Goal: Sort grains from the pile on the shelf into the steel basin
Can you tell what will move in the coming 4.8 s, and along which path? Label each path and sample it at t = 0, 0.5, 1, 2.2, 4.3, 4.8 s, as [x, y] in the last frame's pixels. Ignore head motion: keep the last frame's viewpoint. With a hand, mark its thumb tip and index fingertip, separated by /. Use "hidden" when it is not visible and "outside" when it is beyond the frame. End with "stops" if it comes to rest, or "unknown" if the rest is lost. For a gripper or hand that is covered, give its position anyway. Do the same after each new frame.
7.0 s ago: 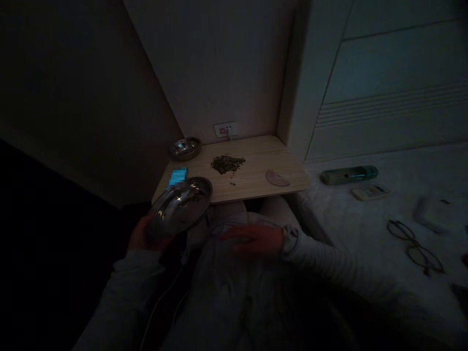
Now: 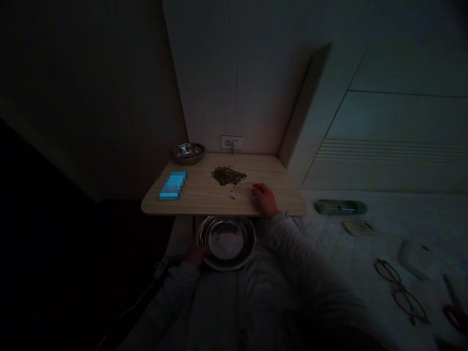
clear plastic scraper: [246, 189] [242, 192] [241, 196] [238, 200] [237, 206] [237, 206]
right hand: [255, 189]/[253, 187] [251, 193]/[249, 190] [252, 195]/[248, 193] [248, 199]/[245, 197] [244, 200]/[242, 201] [245, 201]/[242, 202]

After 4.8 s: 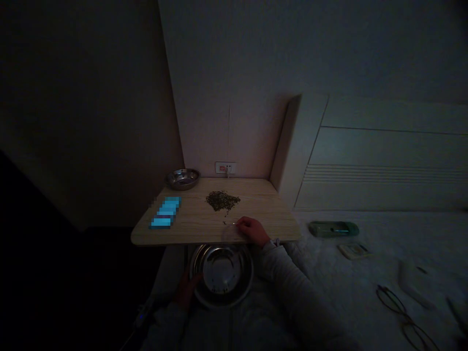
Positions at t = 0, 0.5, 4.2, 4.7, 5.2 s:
clear plastic scraper: [231, 232] [231, 231] [237, 220] stops
right hand: [239, 227]/[236, 228] [240, 226]/[237, 226] [249, 217]/[246, 217] stops

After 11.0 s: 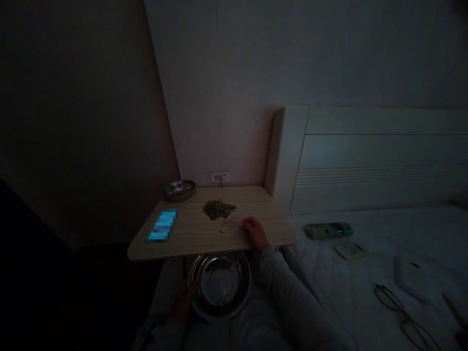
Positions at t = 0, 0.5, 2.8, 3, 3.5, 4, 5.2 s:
clear plastic scraper: [233, 225] [229, 224] [228, 229] [227, 230] [226, 231] [224, 233] [223, 236]
right hand: [244, 224]/[243, 226] [239, 222]/[236, 222] [238, 227]/[235, 226] [237, 228]/[235, 227] [236, 228]/[234, 228] [235, 232]/[232, 229] [235, 234]/[231, 233]

